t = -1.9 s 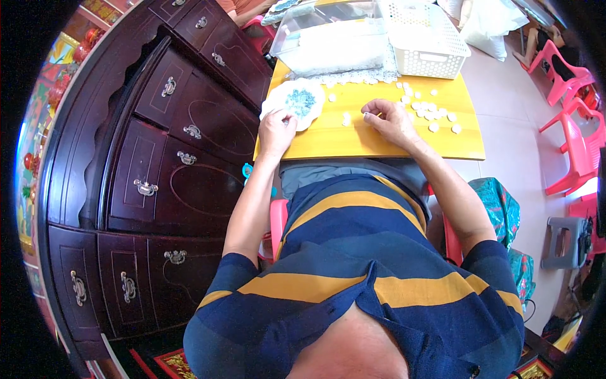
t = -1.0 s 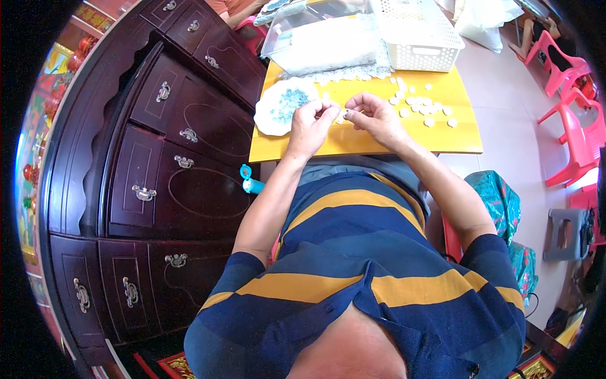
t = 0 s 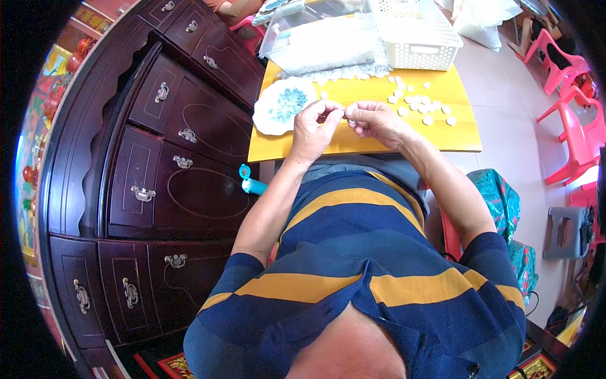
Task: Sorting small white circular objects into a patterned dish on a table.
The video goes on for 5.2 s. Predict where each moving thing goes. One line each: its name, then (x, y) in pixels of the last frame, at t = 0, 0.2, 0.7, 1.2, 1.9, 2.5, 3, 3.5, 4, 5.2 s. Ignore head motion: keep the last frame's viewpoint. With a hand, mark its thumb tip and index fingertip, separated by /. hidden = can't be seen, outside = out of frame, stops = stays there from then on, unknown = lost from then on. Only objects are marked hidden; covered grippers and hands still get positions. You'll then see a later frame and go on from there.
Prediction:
left hand: (339, 111)/(339, 112) (340, 112)/(340, 113) (316, 111)/(314, 113) (310, 113)/(309, 111) (336, 119)/(335, 117) (333, 119)/(333, 119) (333, 120)/(334, 121) (332, 122)/(332, 122) (334, 121)/(334, 121) (325, 97)/(323, 97)
right hand: (348, 111)/(348, 117) (349, 110)/(348, 115) (353, 105)/(353, 109) (345, 115)/(346, 121) (343, 117)/(342, 123) (343, 120)/(340, 116) (342, 122)/(340, 117) (343, 122)/(340, 118) (344, 122)/(341, 117) (363, 98)/(361, 95)

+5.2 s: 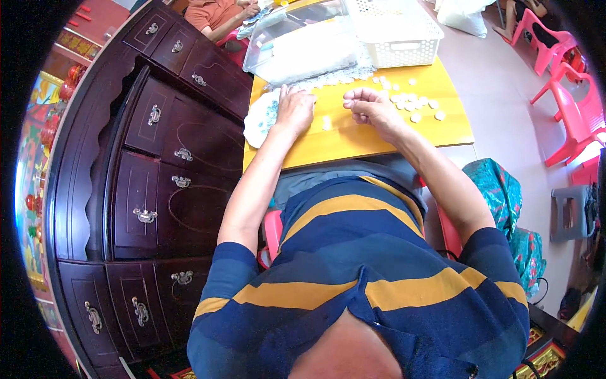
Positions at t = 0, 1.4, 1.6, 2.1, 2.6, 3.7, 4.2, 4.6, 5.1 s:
small white round cap: hidden hidden (338, 106) (334, 104) (337, 102) (360, 123) (324, 114) stops
small white round base piece: hidden (350, 94) (350, 95) (343, 101) (346, 101) (349, 99) (339, 107) (338, 110) (338, 112)
left hand: (313, 104)/(310, 105) (335, 105)/(337, 101) (336, 104)/(336, 101) (331, 101)/(335, 97) (333, 101)/(333, 98) (357, 126)/(356, 122) (325, 112)/(326, 109) stops
right hand: (349, 103)/(347, 99) (355, 91)/(352, 97) (354, 93)/(351, 98) (345, 98)/(344, 105) (350, 97)/(348, 103) (352, 96)/(347, 100) (342, 104)/(340, 108) (340, 109)/(339, 113) (340, 110)/(339, 114)

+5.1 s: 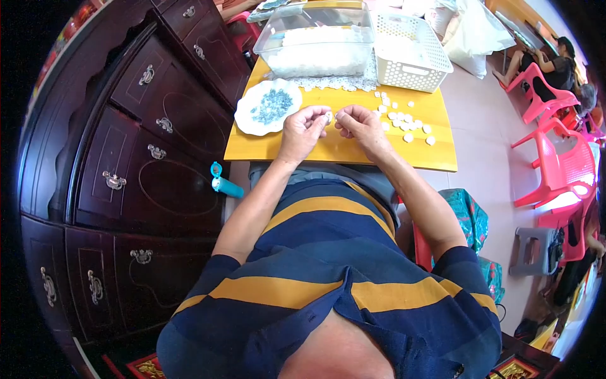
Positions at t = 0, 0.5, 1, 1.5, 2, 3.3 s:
left hand: (326, 117)/(329, 112) (334, 123)/(333, 112) (335, 128)/(332, 113) (336, 129)/(334, 116) (335, 125)/(334, 115) (392, 165)/(395, 131)
right hand: (339, 114)/(337, 118) (336, 118)/(333, 123) (338, 116)/(334, 121) (339, 117)/(331, 123) (339, 115)/(333, 121) (425, 175)/(420, 175)

